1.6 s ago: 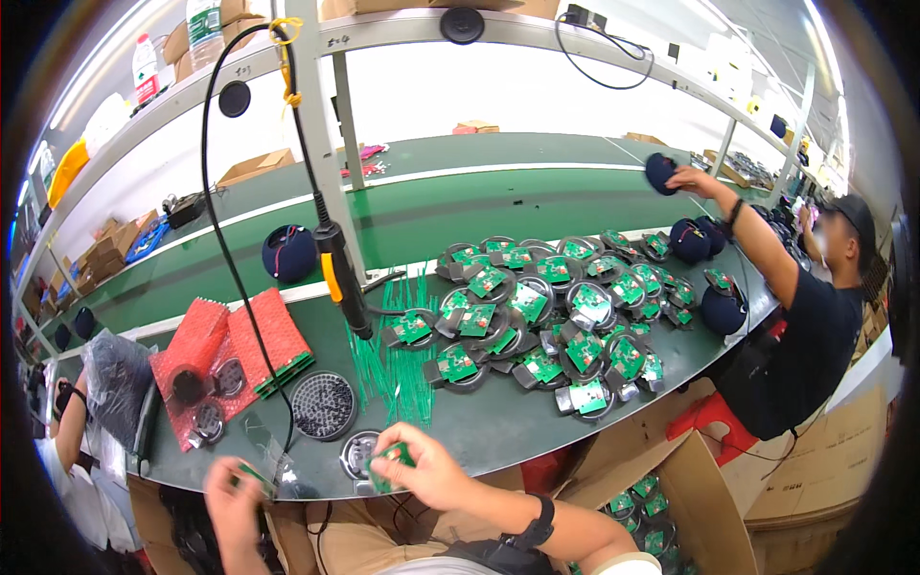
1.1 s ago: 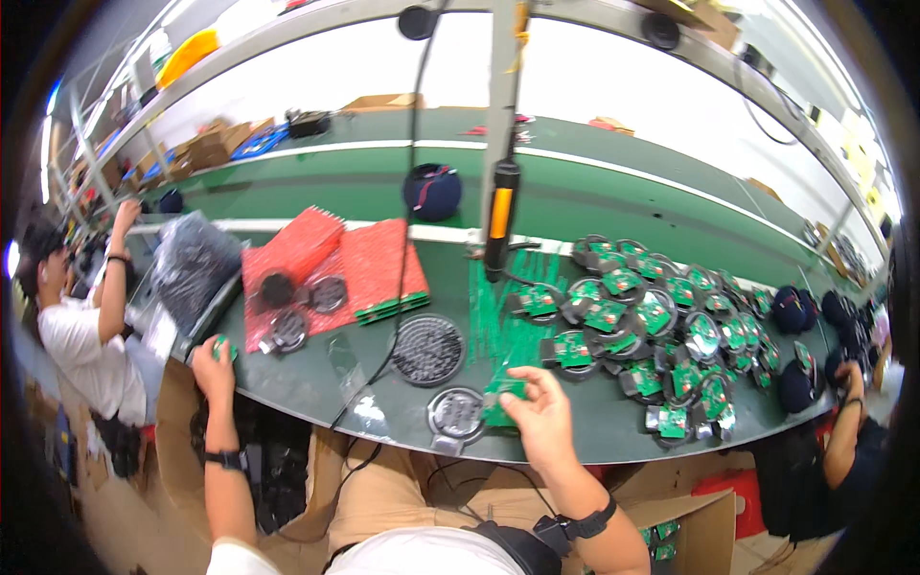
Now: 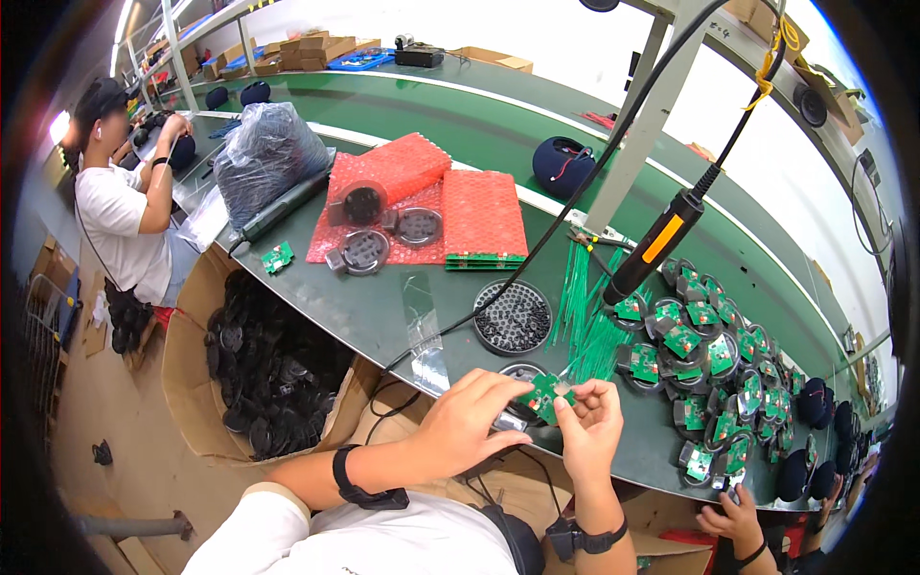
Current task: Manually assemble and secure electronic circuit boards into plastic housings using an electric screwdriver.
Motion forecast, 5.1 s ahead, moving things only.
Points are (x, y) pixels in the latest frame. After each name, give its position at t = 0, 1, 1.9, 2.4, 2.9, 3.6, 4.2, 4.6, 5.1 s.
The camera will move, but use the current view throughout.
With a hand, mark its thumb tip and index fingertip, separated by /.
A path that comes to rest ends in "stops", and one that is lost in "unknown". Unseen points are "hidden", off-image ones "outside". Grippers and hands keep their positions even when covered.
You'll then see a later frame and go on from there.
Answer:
green circuit board: (546, 397) (536, 415) (525, 398) (530, 392) (525, 394) (527, 396) (528, 397) (528, 398) hidden
round dark plastic housing: (520, 391) (520, 391) (522, 397) (524, 406) (523, 407) (528, 410) stops
left hand: (524, 443)/(528, 387) (518, 417)/(533, 396) (500, 433)/(519, 389) (512, 422)/(516, 387) (507, 414)/(514, 387) (506, 415)/(515, 386) (498, 411)/(518, 391) (509, 413)/(519, 391) (522, 417)/(517, 397)
right hand: (556, 402)/(577, 390) (553, 407)/(556, 390) (535, 411)/(545, 385) (539, 414)/(541, 392) (532, 417)/(536, 395) (532, 419)/(539, 399) stops

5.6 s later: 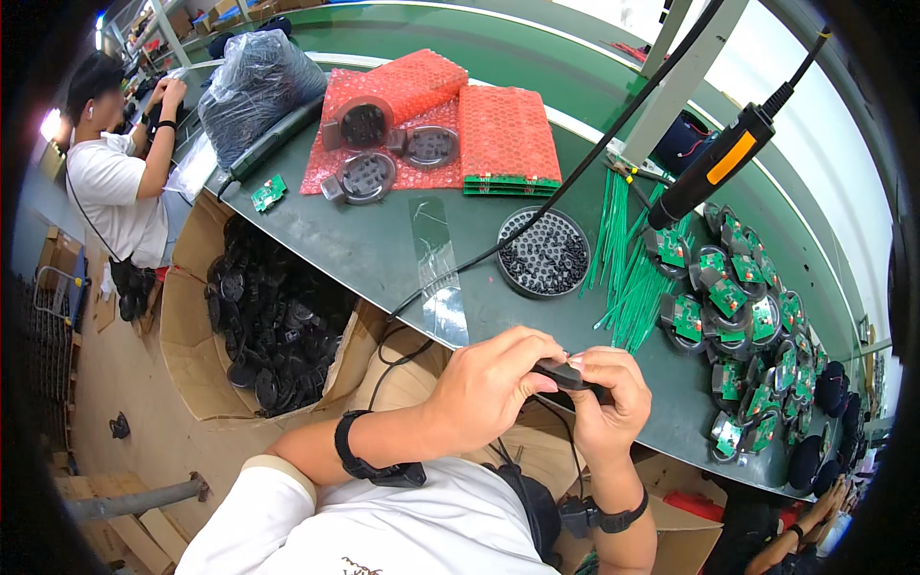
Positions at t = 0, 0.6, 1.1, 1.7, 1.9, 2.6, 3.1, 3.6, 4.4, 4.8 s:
round dark plastic housing: (562, 375) (560, 377) (561, 368) (546, 351) stops
black and orange electric screwdriver: (712, 167) (712, 167) (712, 167) (712, 167) (712, 167) (712, 167) (712, 167) (725, 242) (715, 315) (693, 300)
left hand: (553, 382)/(552, 356) (547, 389)/(553, 359) (546, 381)/(548, 347) (524, 423)/(535, 364) (523, 422)/(531, 365) (523, 419)/(528, 366) (545, 345)/(540, 323) (552, 268)/(551, 266) (535, 349)/(543, 334) (537, 351)/(546, 335)
right hand: (566, 374)/(579, 372) (560, 376)/(575, 371) (563, 369)/(578, 363) (577, 362)/(584, 354) (573, 362)/(582, 356) (573, 360)/(585, 357) (679, 258)/(714, 235) (673, 250)/(695, 209) (663, 280)/(671, 255) (649, 266)/(660, 244)

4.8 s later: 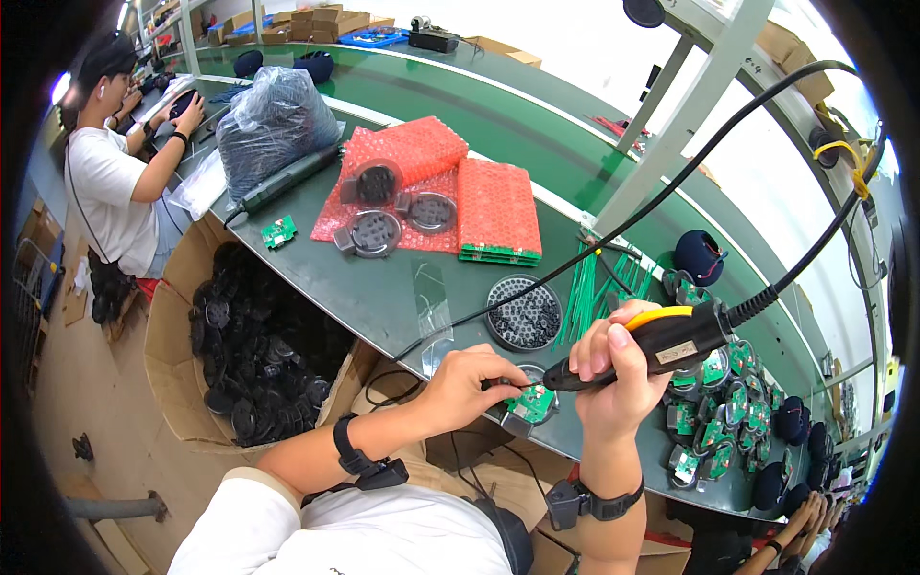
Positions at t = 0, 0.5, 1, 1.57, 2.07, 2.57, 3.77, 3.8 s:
round dark plastic housing: (530, 398) (530, 397) (528, 394) (529, 395) (531, 395) (530, 394) (725, 480) (728, 489)
black and orange electric screwdriver: (643, 346) (637, 341) (623, 339) (611, 337) (609, 342) (673, 296) (658, 249) (658, 249)
left hand: (516, 394)/(524, 381) (519, 432)/(523, 388) (517, 441)/(521, 401) (518, 444)/(521, 403) (517, 444)/(521, 402) (516, 414)/(524, 385) (499, 381)/(503, 375) (498, 381)/(502, 375)
right hand: (613, 325)/(621, 309) (606, 320)/(616, 307) (595, 319)/(606, 309) (574, 327)/(589, 323) (568, 327)/(583, 320) (645, 330)/(667, 306) (717, 496)/(724, 500) (723, 506)/(728, 511)

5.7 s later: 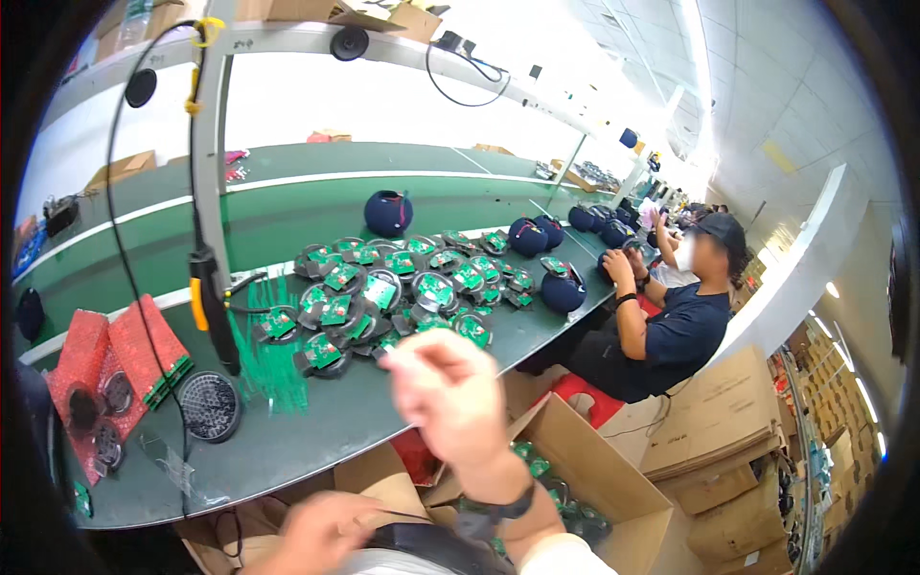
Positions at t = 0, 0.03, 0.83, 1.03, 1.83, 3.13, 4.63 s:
green circuit board: hidden hidden hidden (85, 502) (278, 440) (277, 437) (254, 453)
round dark plastic housing: (108, 448) (108, 448) (108, 448) (108, 448) (113, 447) (252, 460) (247, 466)
left hand: (359, 530)/(371, 512) (382, 547)/(398, 529) (107, 497)/(91, 492) unknown
right hand: (397, 355)/(392, 356) (363, 359)/(358, 358) (355, 441)/(356, 441) (336, 443)/(338, 442) (285, 441)/(276, 420) (288, 437)/(277, 413) (289, 460)/(270, 425)

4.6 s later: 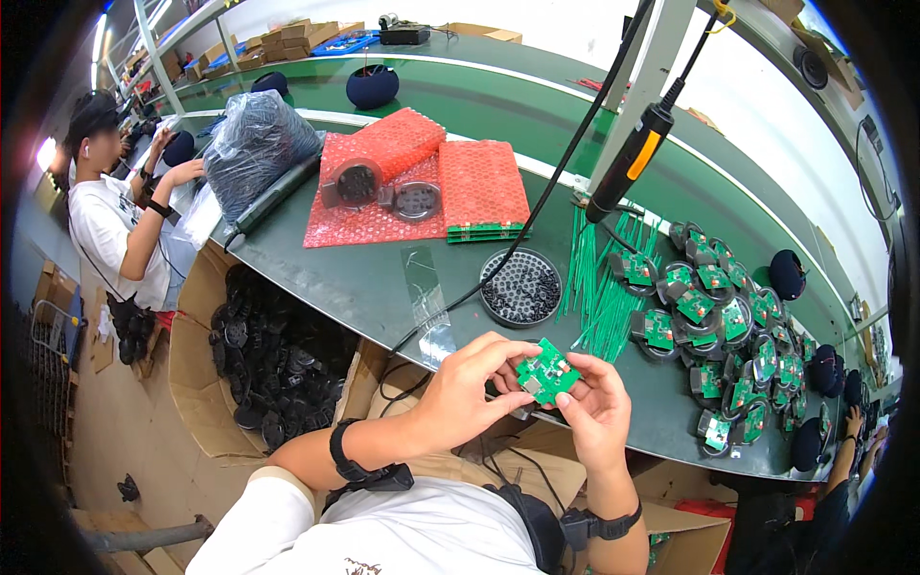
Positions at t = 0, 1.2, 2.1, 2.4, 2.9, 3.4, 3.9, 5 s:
round dark plastic housing: (520, 379) (520, 379) (520, 379) (526, 373) (532, 380) (544, 382) stops
left hand: (527, 400)/(537, 351) (522, 355)/(521, 363) (513, 412)/(520, 352) (510, 421)/(526, 358) (514, 396)/(530, 356) (524, 393)/(536, 359) (521, 394)/(535, 361) (529, 394)/(537, 367)

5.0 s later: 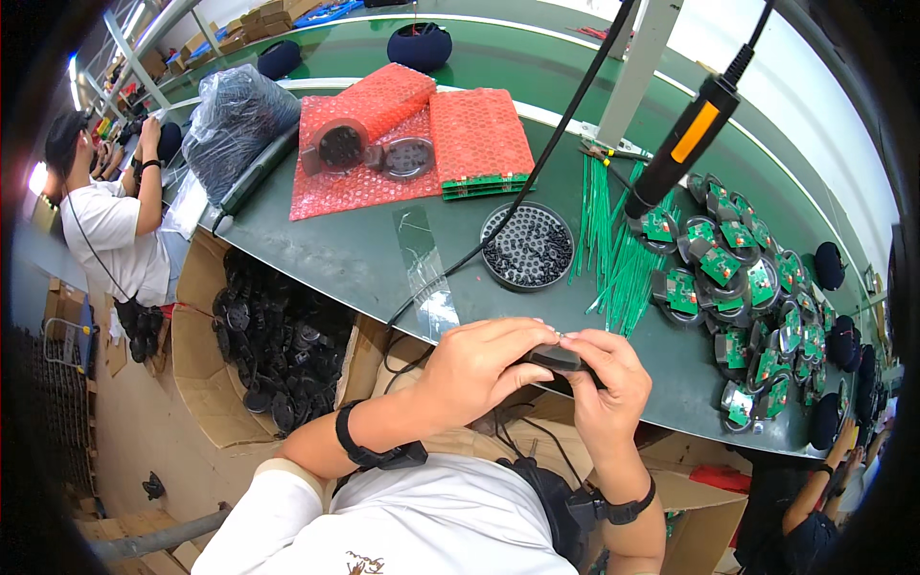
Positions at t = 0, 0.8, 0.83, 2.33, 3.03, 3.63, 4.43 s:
round dark plastic housing: (556, 358) (553, 353) (553, 353) (541, 345) stops
black and orange electric screwdriver: (683, 147) (683, 147) (683, 147) (683, 147) (683, 147) (676, 176) (684, 244)
left hand: (540, 368)/(549, 337) (542, 361)/(541, 333) (541, 359)/(541, 333) (534, 408)/(533, 356) (533, 402)/(530, 355) (534, 257)/(535, 251) (532, 246)/(533, 235)
right hand: (561, 364)/(565, 341) (558, 360)/(571, 345) (558, 360)/(573, 345) (567, 344)/(578, 336) (570, 347)/(580, 338) (636, 213)/(649, 166) (649, 252)/(650, 200)

